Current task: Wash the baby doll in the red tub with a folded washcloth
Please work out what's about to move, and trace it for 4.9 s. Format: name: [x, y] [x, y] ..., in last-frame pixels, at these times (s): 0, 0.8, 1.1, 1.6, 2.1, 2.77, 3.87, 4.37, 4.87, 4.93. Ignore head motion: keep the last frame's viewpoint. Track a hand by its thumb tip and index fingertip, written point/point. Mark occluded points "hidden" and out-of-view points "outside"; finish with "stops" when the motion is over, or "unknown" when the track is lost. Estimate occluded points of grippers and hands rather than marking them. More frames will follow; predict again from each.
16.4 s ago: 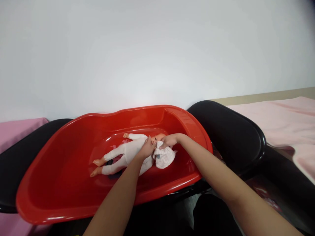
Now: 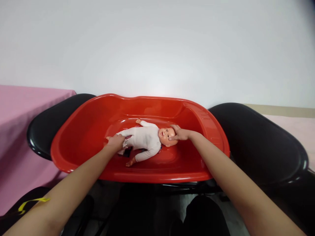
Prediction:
white patterned washcloth: [123, 144] [142, 138] [149, 136] [128, 129] [133, 129] [139, 129] [129, 129] stops

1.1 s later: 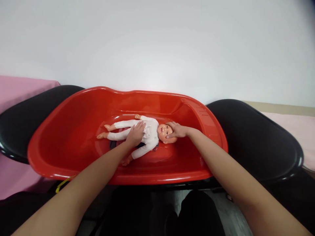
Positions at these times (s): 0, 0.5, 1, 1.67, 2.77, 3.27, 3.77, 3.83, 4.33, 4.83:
white patterned washcloth: [145, 133] [121, 127] [127, 126] [135, 126] [123, 126] [124, 126] [124, 126] [124, 125] [124, 126] [129, 124]
left hand: [143, 133]/[146, 125] [123, 128]/[121, 121] unknown

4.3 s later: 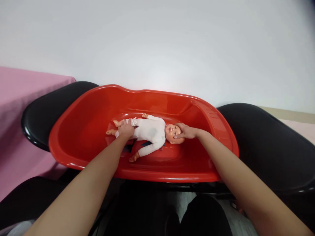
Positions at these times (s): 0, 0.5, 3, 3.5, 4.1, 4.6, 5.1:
left hand: [134, 124]/[131, 122] [138, 123]/[136, 117] unknown

